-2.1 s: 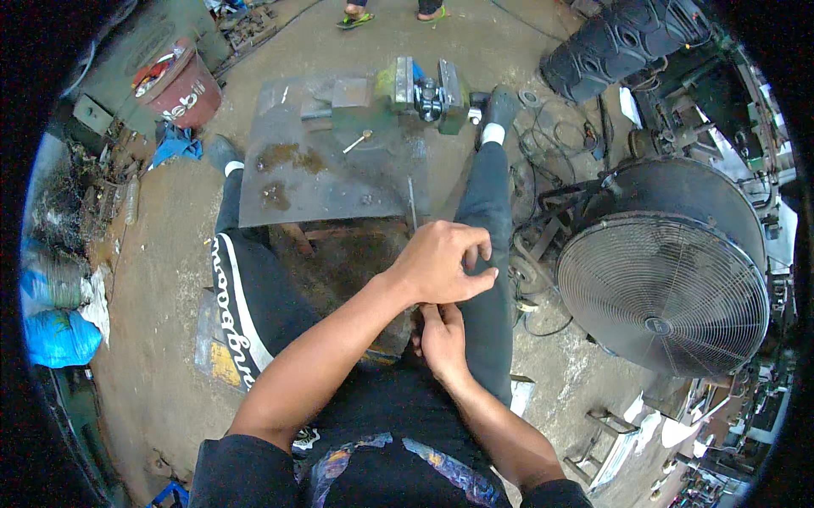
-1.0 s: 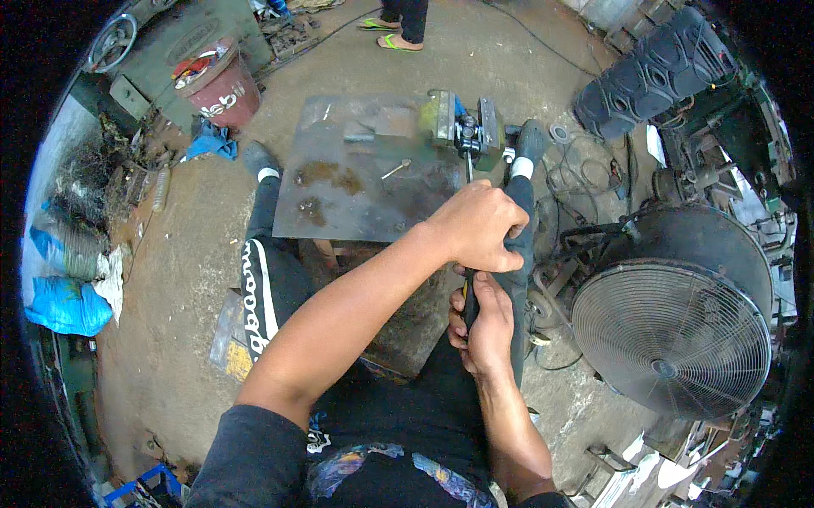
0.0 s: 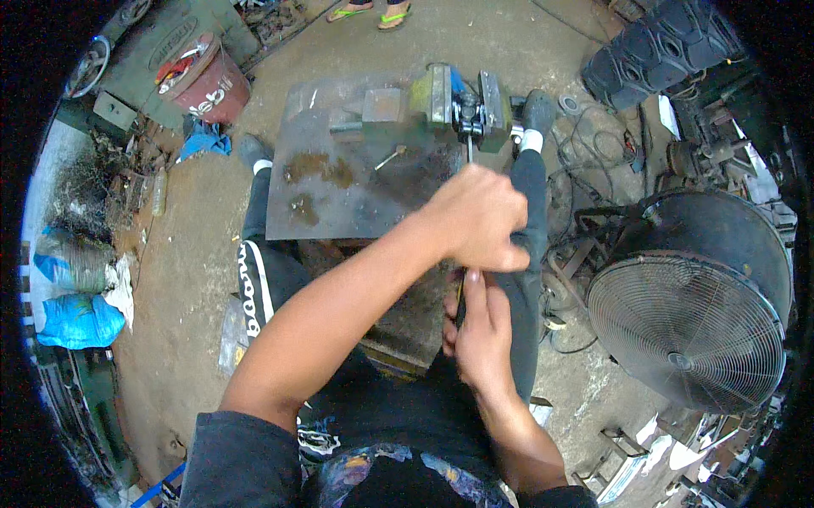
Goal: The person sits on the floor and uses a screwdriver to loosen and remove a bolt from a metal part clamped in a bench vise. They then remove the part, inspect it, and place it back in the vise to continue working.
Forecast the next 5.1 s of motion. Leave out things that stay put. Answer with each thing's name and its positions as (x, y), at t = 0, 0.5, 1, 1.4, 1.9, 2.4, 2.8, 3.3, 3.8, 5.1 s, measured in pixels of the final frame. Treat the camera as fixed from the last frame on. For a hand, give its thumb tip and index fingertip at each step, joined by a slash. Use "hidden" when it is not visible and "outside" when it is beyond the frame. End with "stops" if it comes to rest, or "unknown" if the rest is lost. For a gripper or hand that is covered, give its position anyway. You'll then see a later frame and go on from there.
left hand: (508, 254)/(488, 231) (508, 250)/(491, 227) (511, 251)/(493, 229) (510, 253)/(493, 228) (507, 256)/(488, 233) (507, 251)/(488, 230) (514, 238)/(489, 217) stops

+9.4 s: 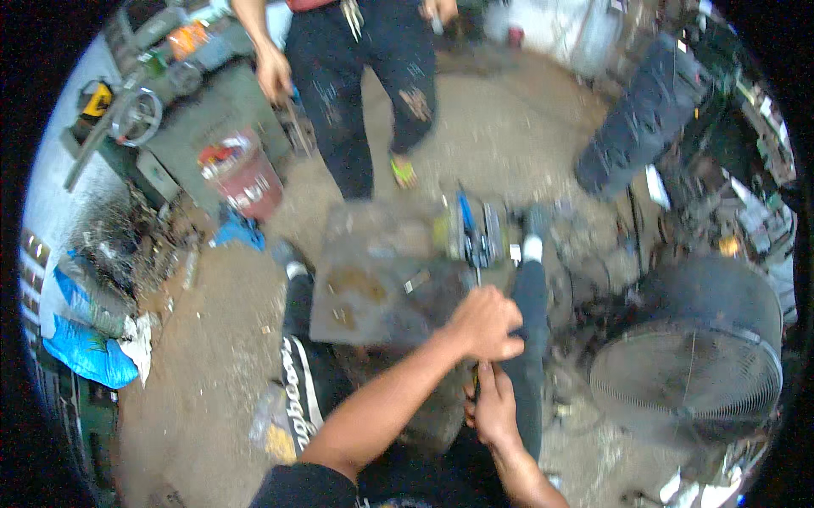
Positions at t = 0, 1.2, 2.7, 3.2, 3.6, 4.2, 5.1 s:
metal file with black and yellow handle: (478, 349) (465, 356) (457, 360) (449, 355) stops
left hand: (511, 343)/(498, 329) (429, 395)/(428, 384) (418, 398)/(417, 383) (418, 395)/(417, 381) (430, 400)/(423, 387) stops
right hand: (485, 359)/(471, 372) (454, 397)/(464, 394) (440, 395)/(449, 393) (432, 396)/(448, 386) (430, 399)/(443, 388) (435, 397)/(445, 392) (438, 387)/(440, 395)

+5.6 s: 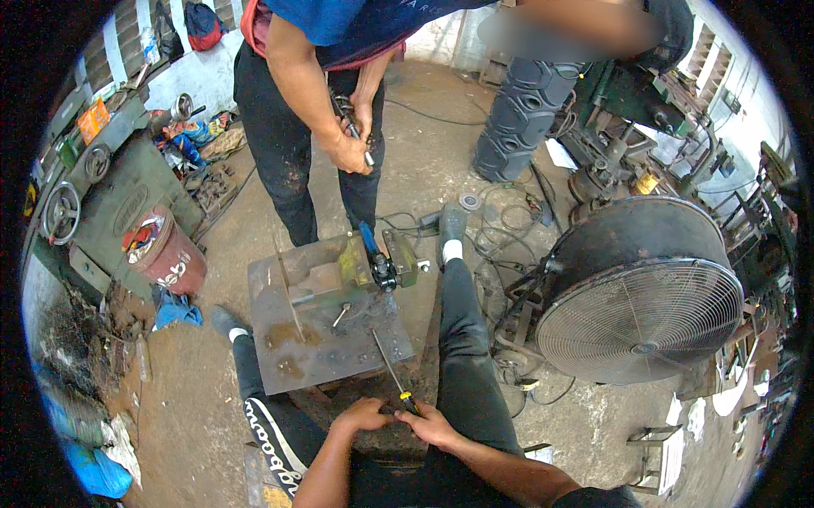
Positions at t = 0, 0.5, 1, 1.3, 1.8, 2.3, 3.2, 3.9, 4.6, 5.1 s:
metal file with black and yellow handle: (394, 377) (395, 377) (395, 377) (397, 377) (398, 378) (403, 375) (408, 374) (402, 378) (376, 375) (363, 386)
left hand: (395, 418)/(389, 404) (398, 421)/(393, 405) (403, 419)/(394, 405) (395, 419)/(387, 407) (396, 419)/(390, 401) (405, 419)/(398, 406) (402, 415)/(397, 397) (399, 414)/(398, 403) (378, 419)/(375, 409) (369, 419)/(369, 402)
right hand: (394, 412)/(403, 411) (395, 416)/(403, 409) (399, 417)/(403, 413) (399, 416)/(404, 414) (398, 415)/(406, 410) (408, 413)/(414, 413) (414, 414)/(416, 412) (404, 416)/(407, 413) (388, 405)/(391, 403) (382, 420)/(371, 415)

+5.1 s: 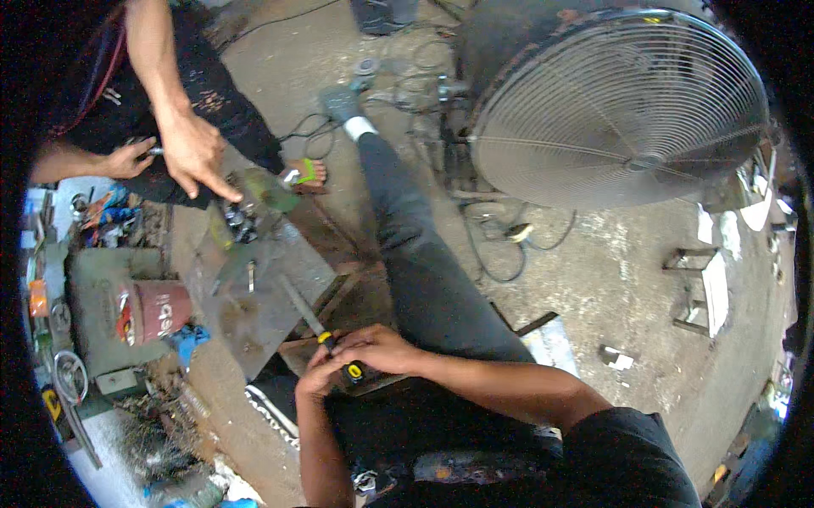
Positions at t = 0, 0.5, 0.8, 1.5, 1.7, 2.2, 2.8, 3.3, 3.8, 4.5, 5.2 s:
metal file with black and yellow handle: (317, 326) (310, 328) (312, 321) (313, 318) (313, 316) (312, 314) (304, 323) (299, 334) hidden hidden hidden
left hand: (342, 354)/(342, 333) (338, 351)/(335, 349) (346, 351)/(335, 347) (341, 349)/(333, 346) (341, 346)/(332, 342) (337, 343)/(326, 338) (340, 348)/(332, 342) (337, 340)/(335, 332) (351, 326)/(349, 320) (384, 329)/(379, 325) (383, 346)/(375, 340)
right hand: (340, 358)/(333, 354) (344, 341)/(349, 345) (351, 340)/(357, 345) (358, 319)/(360, 326) (371, 305)/(374, 311) (390, 419)/(396, 413) (497, 290)/(504, 292) (540, 318)/(554, 322) (527, 327)/(548, 323) stops

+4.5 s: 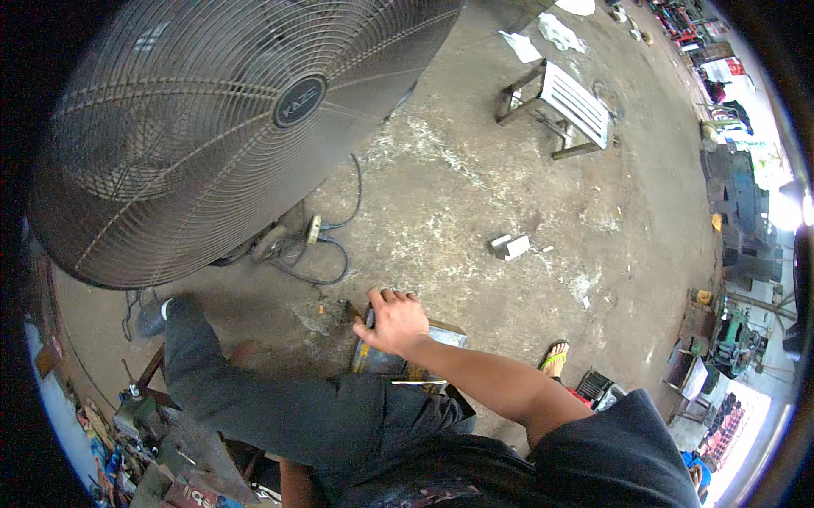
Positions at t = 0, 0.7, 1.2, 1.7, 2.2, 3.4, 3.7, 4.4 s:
left hand: (295, 393)/(293, 389) (311, 400)/(306, 397) (320, 390)/(311, 386) (316, 377)/(314, 381) (296, 380)/(293, 376) (258, 331)/(256, 325) (239, 328)/(236, 322) (227, 335)/(224, 330)
right hand: (359, 322)/(379, 300) (365, 320)/(384, 298) (377, 308)/(390, 292) (376, 291)/(392, 275) (373, 266)/(388, 238) (221, 309)/(194, 275) (219, 336)/(200, 307) (214, 351)/(197, 326)

